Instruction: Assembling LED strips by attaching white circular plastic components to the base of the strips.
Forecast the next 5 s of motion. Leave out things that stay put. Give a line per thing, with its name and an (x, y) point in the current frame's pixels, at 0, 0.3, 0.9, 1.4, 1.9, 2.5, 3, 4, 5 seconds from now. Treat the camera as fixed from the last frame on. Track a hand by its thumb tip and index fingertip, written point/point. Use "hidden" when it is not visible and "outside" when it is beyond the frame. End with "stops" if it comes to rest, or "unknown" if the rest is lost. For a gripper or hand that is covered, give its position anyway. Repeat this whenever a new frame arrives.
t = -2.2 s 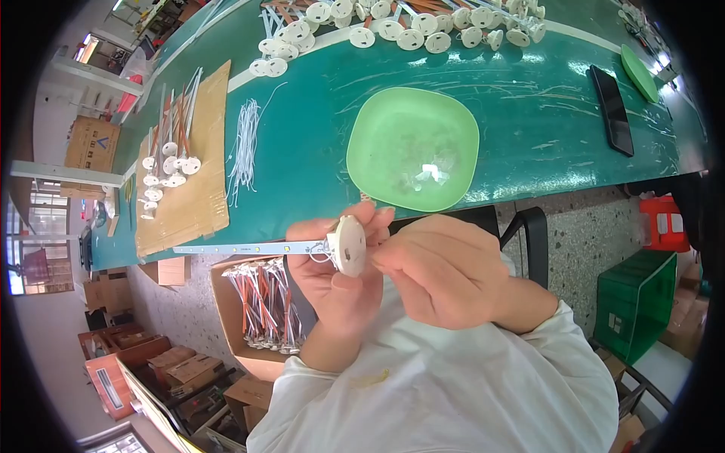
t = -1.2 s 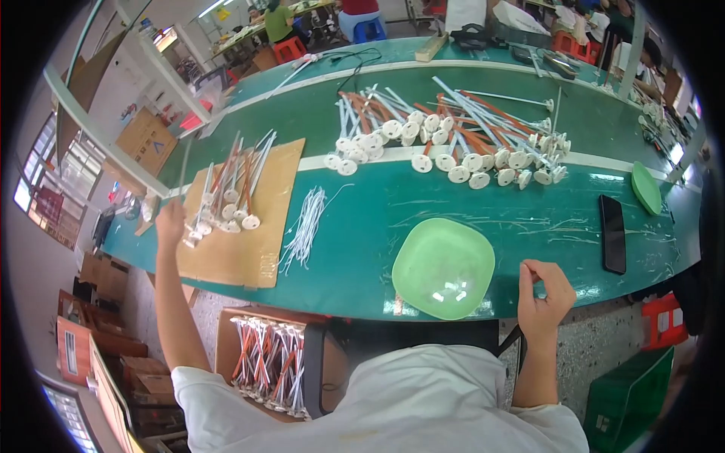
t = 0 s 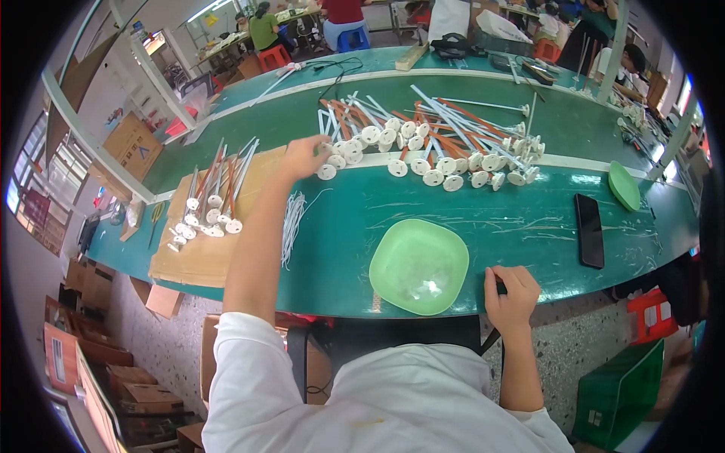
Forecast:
LED strip with white round base: hidden (324, 133) (366, 249) (367, 263) (365, 266) (283, 266) (286, 262) (312, 276) (298, 294)
left hand: (329, 154)/(331, 138) (328, 142)/(331, 133) (385, 326)/(381, 311) (381, 341)/(363, 323) (386, 358)/(367, 337) (337, 317)/(340, 278) (345, 311)/(346, 281) (287, 313)/(326, 273) (291, 331)/(320, 282)
right hand: (497, 271)/(499, 272) (494, 276)/(496, 276) (398, 320)/(403, 308) (399, 342)/(401, 335) (402, 352)/(400, 348) (440, 293)/(436, 280) (435, 276)/(432, 276) (366, 361)/(363, 352) (385, 340)/(386, 336)

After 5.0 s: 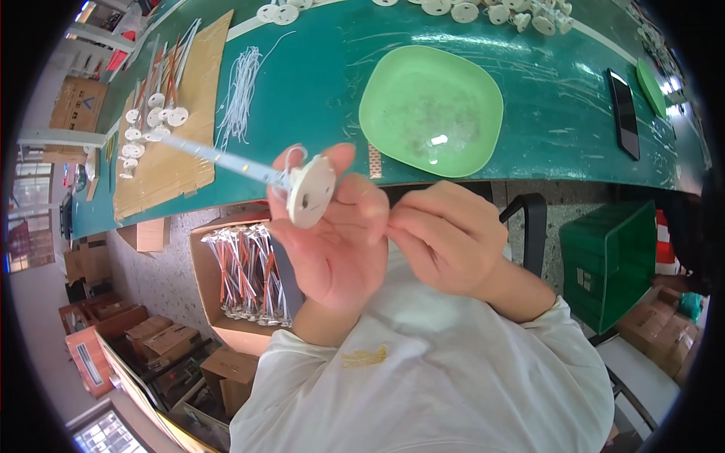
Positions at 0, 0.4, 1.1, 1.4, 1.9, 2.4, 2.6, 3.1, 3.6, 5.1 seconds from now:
LED strip with white round base: (244, 168) (240, 166) (294, 208) (300, 204) (308, 175) (384, 173) (412, 172) (139, 110) (123, 146) hidden
left hand: (244, 235)/(278, 141) (237, 238)/(268, 145) (344, 235)/(315, 161) (325, 223)/(316, 158) (396, 217)/(356, 146) (361, 184)/(350, 141) (383, 194)/(366, 145) (137, 129)/(151, 130) (121, 134)/(119, 142) (276, 22)/(275, 18)
right hand: (394, 221)/(396, 214) (392, 229)/(393, 222) (425, 228)/(424, 207) (410, 229)/(428, 214) (448, 220)/(463, 204) (447, 230)/(464, 217) (464, 241)/(465, 227) (515, 121)/(521, 123) (512, 116)/(518, 113) (520, 116)/(525, 113)

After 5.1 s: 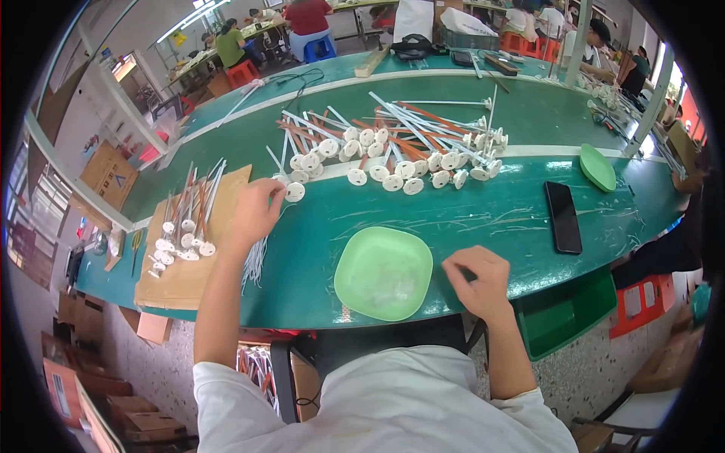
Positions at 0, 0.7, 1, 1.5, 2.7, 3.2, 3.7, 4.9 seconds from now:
LED strip with white round base: (276, 166) (334, 258) (331, 268) (303, 280) (260, 282) (273, 292) (271, 308) (238, 301)
left hand: (285, 193)/(284, 189) (319, 338)/(345, 303) (365, 362)/(368, 321) (349, 379)/(360, 339) (310, 337)/(323, 299) (270, 337)/(303, 291) (291, 357)/(303, 306) (315, 331)/(313, 292)
right hand: (453, 263)/(456, 262) (369, 332)/(374, 317) (367, 353)/(377, 342) (378, 360)/(369, 356) (396, 285)/(392, 285) (351, 346)/(356, 331) (357, 343)/(356, 340) (374, 340)/(367, 334)

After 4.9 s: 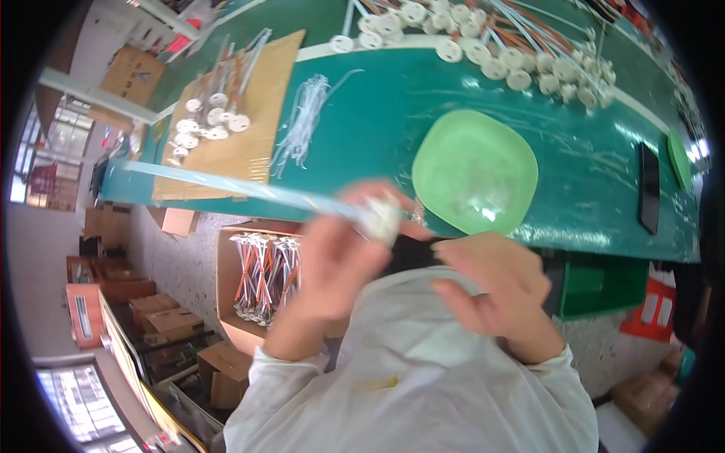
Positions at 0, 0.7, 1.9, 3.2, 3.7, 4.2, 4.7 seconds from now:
LED strip with white round base: (266, 193) (204, 88) hidden hidden hidden hidden hidden
LED strip with white round base: (376, 13) (376, 13) (432, 155) (323, 211) (303, 201) (248, 180) (256, 185)
left hand: (382, 243)/(383, 184) (218, 93)/(204, 90) (378, 239)/(402, 185) (408, 280)/(421, 261) (405, 245)/(415, 224) (315, 160)/(299, 138) (306, 186)/(301, 150)
right hand: (457, 265)/(454, 258) (580, 198)/(583, 200) (432, 250)/(443, 234) (488, 199)/(482, 188) (480, 195)/(478, 185) (393, 140)/(381, 138) (408, 184)/(396, 177)

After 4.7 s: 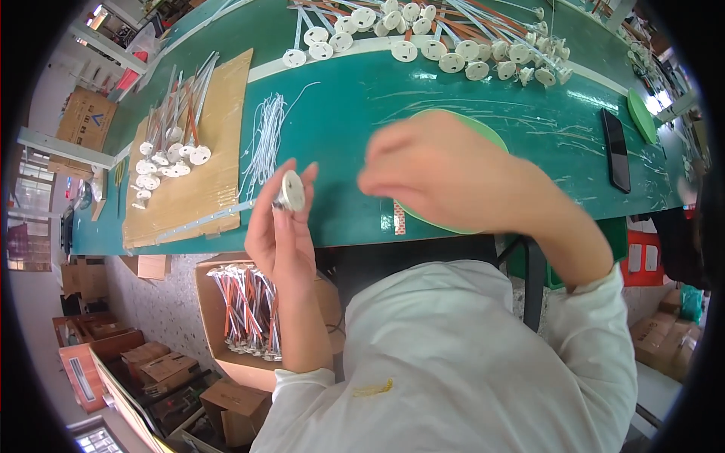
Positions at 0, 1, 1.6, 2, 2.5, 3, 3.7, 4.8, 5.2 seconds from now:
LED strip with white round base: (232, 211) (293, 278) (292, 273) (291, 263) (298, 261) (298, 258) (315, 268) (157, 126) hidden
left hand: (286, 205)/(276, 169) (428, 295)/(402, 255) (432, 289)/(408, 245) (418, 290)/(376, 226) (431, 291)/(397, 228) (417, 283)/(384, 226) (423, 283)/(397, 239) (155, 142)/(155, 110) (267, 61)/(257, 41)
right hand: (395, 190)/(382, 185) (438, 277)/(441, 267) (444, 272)/(449, 267) (431, 272)/(436, 267) (441, 266)/(445, 263) (433, 263)/(433, 260) (442, 264)/(440, 265) (580, 179)/(580, 173) (571, 178)/(570, 174)

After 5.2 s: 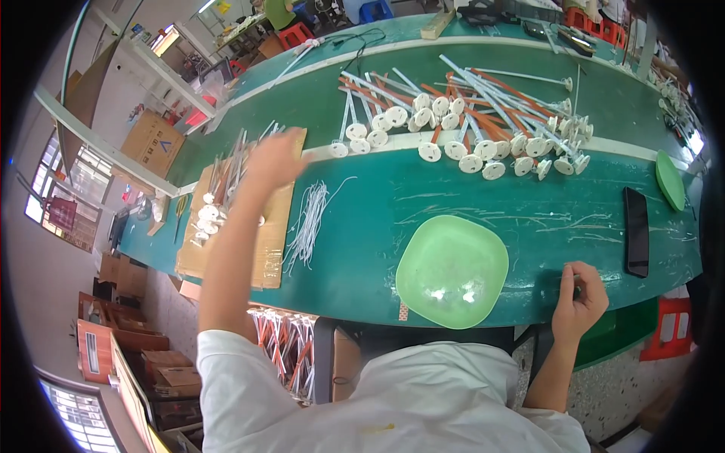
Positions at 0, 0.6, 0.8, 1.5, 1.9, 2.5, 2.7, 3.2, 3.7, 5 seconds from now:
LED strip with white round base: (343, 125) (312, 192) (341, 269) (397, 293) (347, 296) (318, 286) (316, 275) (363, 247) (352, 282) (362, 379)
left hand: (309, 153)/(302, 132) (345, 231)/(329, 215) (381, 296)/(362, 280) (421, 352)/(408, 336) (413, 359)/(417, 338) (384, 324)/(380, 313) (396, 308)/(389, 300) (428, 294)/(427, 293) (411, 314)/(403, 309) (386, 399)/(394, 353)
right hand: (574, 270)/(573, 266) (547, 284)/(555, 273) (462, 326)/(471, 311) (422, 356)/(419, 352) (420, 371)/(407, 367) (447, 298)/(447, 290) (452, 291)/(453, 286) (456, 291)/(455, 287) (447, 315)/(446, 308) (422, 378)/(425, 380)

